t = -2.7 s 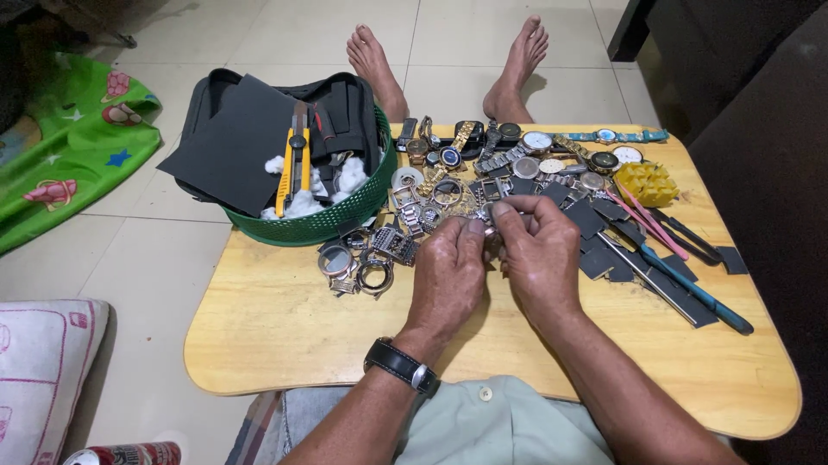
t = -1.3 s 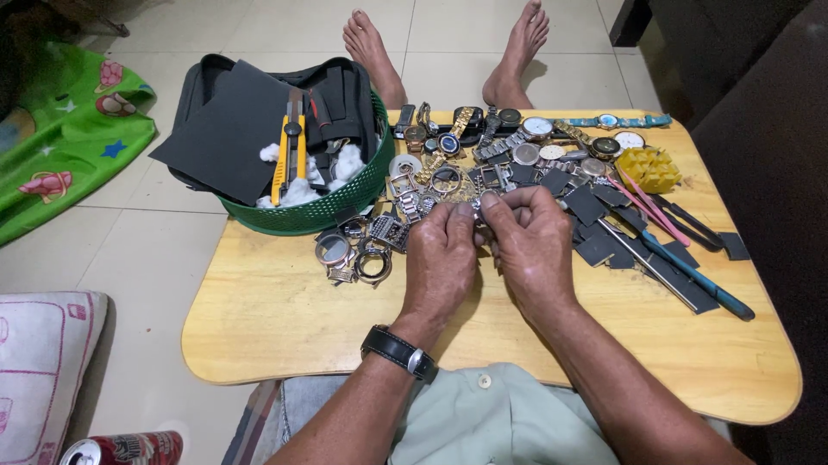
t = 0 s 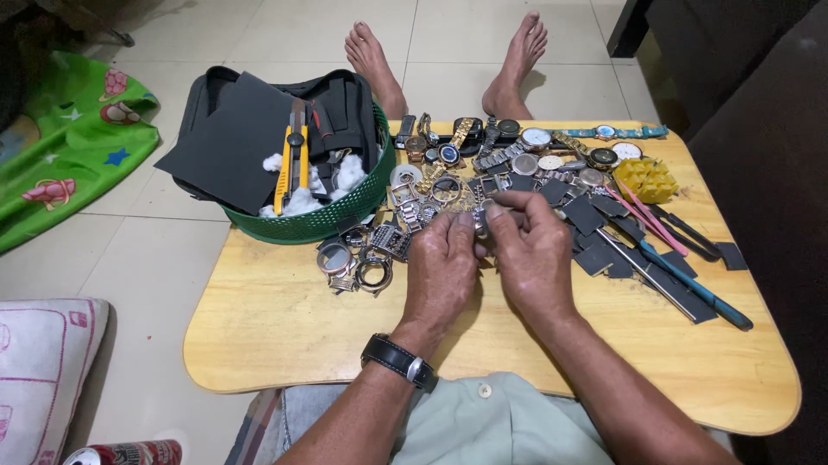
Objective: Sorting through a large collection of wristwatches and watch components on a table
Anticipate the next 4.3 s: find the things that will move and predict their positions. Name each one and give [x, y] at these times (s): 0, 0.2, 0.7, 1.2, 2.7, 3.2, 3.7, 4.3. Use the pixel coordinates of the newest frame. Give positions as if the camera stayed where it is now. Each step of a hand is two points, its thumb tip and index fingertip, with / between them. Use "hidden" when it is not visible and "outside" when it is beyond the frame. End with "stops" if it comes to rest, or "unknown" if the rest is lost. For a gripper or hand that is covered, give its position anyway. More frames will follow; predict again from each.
right hand: [494, 207]/[495, 194] [496, 207]/[497, 196] [499, 211]/[494, 199] [487, 214]/[484, 205] [488, 211]/[503, 198] [480, 213]/[490, 207] [482, 216]/[488, 205] [479, 220]/[486, 209]

